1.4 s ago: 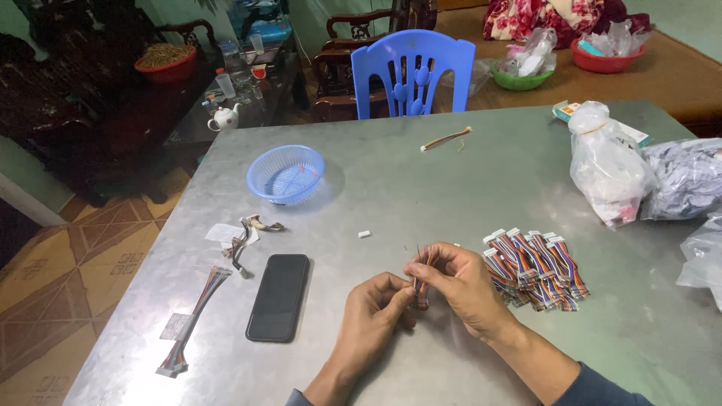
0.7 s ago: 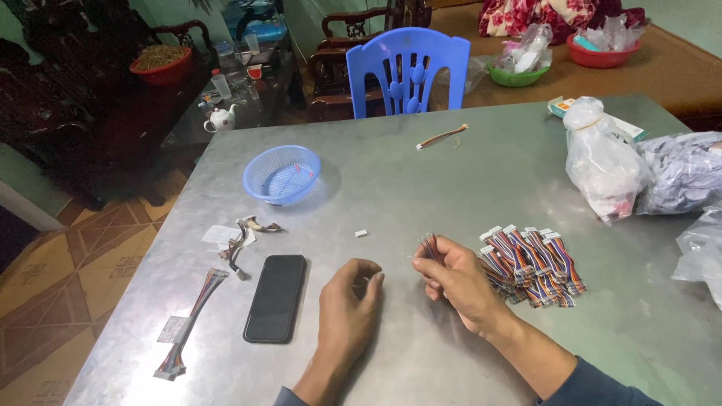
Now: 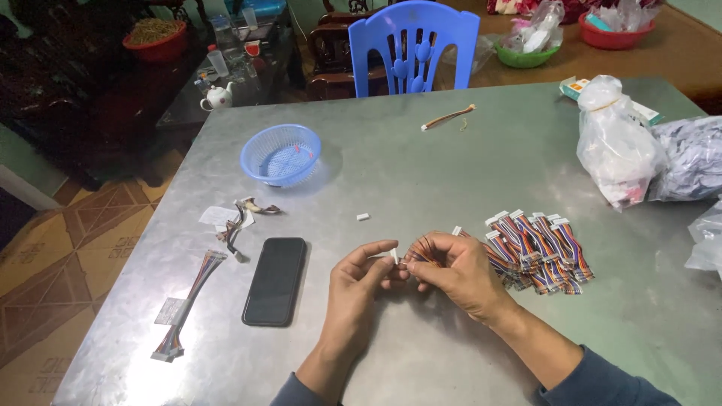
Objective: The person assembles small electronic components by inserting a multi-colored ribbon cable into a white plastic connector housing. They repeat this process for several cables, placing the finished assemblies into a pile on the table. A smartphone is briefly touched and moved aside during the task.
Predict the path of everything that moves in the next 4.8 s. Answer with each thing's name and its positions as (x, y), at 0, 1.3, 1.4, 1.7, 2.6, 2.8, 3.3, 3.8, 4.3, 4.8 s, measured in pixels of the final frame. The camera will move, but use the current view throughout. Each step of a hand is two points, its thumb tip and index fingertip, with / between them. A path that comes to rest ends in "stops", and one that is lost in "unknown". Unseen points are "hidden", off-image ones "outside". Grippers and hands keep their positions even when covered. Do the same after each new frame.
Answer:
left hand: (392, 258)/(397, 243) (396, 262)/(400, 253) (394, 263)/(398, 253) (393, 263)/(397, 254) (397, 267)/(401, 251) (398, 265)/(401, 249) (398, 267)/(401, 250) (402, 262)/(401, 258) (402, 263)/(404, 264) (397, 265)/(402, 251)

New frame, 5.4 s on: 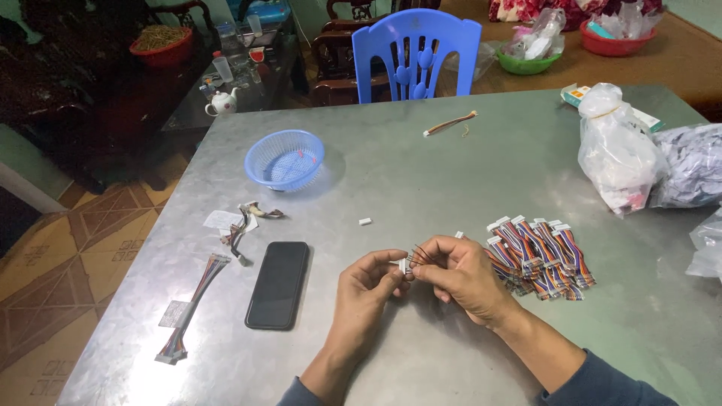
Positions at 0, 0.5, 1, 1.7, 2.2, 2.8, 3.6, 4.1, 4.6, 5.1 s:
left hand: (400, 270)/(405, 256) (399, 270)/(404, 255) (405, 267)/(404, 264) (400, 270)/(404, 258) (400, 268)/(404, 257) (405, 266)/(405, 266) (401, 270)/(405, 257) (399, 268)/(403, 258) (399, 268)/(403, 258) (404, 265)/(405, 270)

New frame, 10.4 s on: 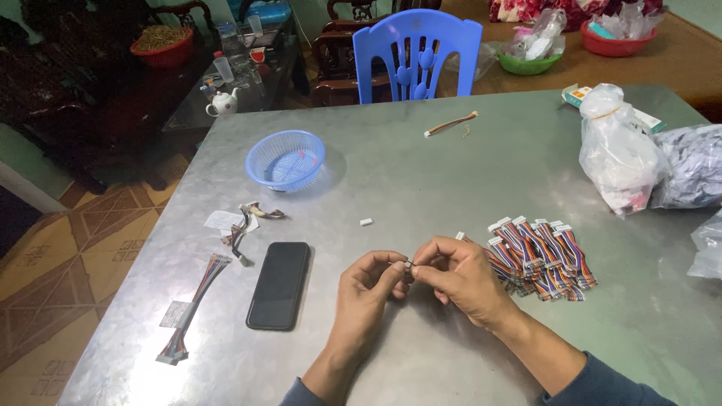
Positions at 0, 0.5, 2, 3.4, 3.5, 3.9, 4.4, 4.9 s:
pile of ribbon cable assemblies: (539, 259) (539, 259) (515, 269) (443, 302) (446, 303) (448, 302) (444, 304) (436, 284)
white connector housing: (459, 236) (459, 236) (487, 227) (440, 218) stops
left hand: (404, 265)/(405, 264) (406, 267)/(410, 268) (401, 272)/(407, 262) (388, 267)/(397, 255) (390, 263)/(396, 244) (403, 269)/(403, 255) (403, 272)/(414, 255) (404, 284)/(415, 260)
right hand: (412, 269)/(417, 272) (415, 269)/(423, 271) (492, 234)/(499, 240) (435, 263)/(429, 258) (439, 260)/(428, 253) (438, 268)/(432, 242) (432, 269)/(428, 239) (434, 305)/(420, 250)

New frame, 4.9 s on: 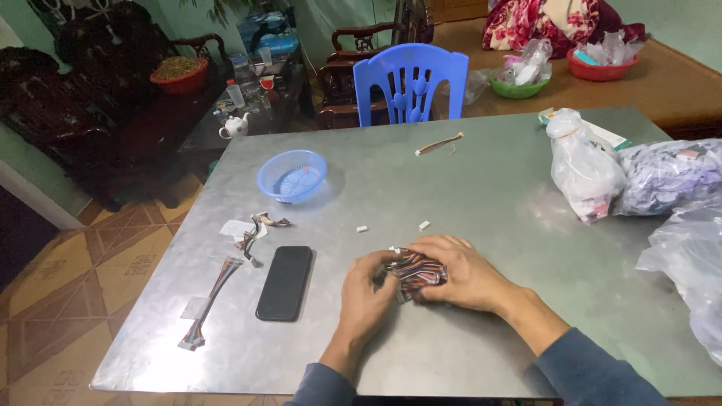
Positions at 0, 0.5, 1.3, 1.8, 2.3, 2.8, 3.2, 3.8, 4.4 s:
pile of ribbon cable assemblies: (415, 274) (415, 271) (411, 260) (413, 268) (416, 271) (416, 269) (415, 263) (412, 264) (409, 262)
left hand: (390, 278)/(400, 258) (387, 269)/(387, 256) (377, 270)/(383, 258) (380, 269)/(387, 254) (383, 268)/(387, 258) (389, 268)/(380, 263) (395, 268)/(387, 258) (384, 285)/(361, 264) (309, 274)/(280, 246)
right hand: (418, 297)/(406, 250) (412, 255)/(406, 241) (415, 279)/(409, 244) (426, 263)/(408, 247) (430, 252)/(415, 246) (421, 283)/(421, 234) (420, 283)/(417, 253) (414, 288)/(415, 242) (417, 281)/(415, 246)

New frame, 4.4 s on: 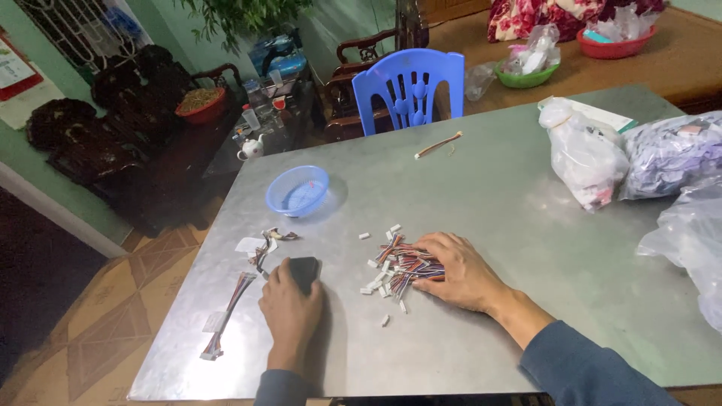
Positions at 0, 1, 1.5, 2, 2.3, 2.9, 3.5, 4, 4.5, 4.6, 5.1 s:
pile of ribbon cable assemblies: (407, 265) (408, 266) (408, 260) (409, 259) (415, 262) (397, 277) (411, 267) (399, 258) (398, 253) stops
left hand: (315, 283)/(287, 259) (399, 323)/(345, 256) (392, 281)/(381, 246) (377, 295)/(371, 263) (381, 292)/(365, 268) (382, 296)/(352, 262) (377, 290)/(357, 260) (374, 296)/(364, 263) (373, 298)/(371, 281) stops
right hand: (416, 283)/(413, 249) (419, 280)/(411, 250) (430, 265)/(414, 248) (414, 271)/(409, 247) (412, 233)/(419, 221) (359, 248)/(356, 246) (406, 287)/(396, 231) (403, 263)/(400, 250) (408, 281)/(399, 267) (411, 285)/(404, 250) (407, 276)/(404, 251)

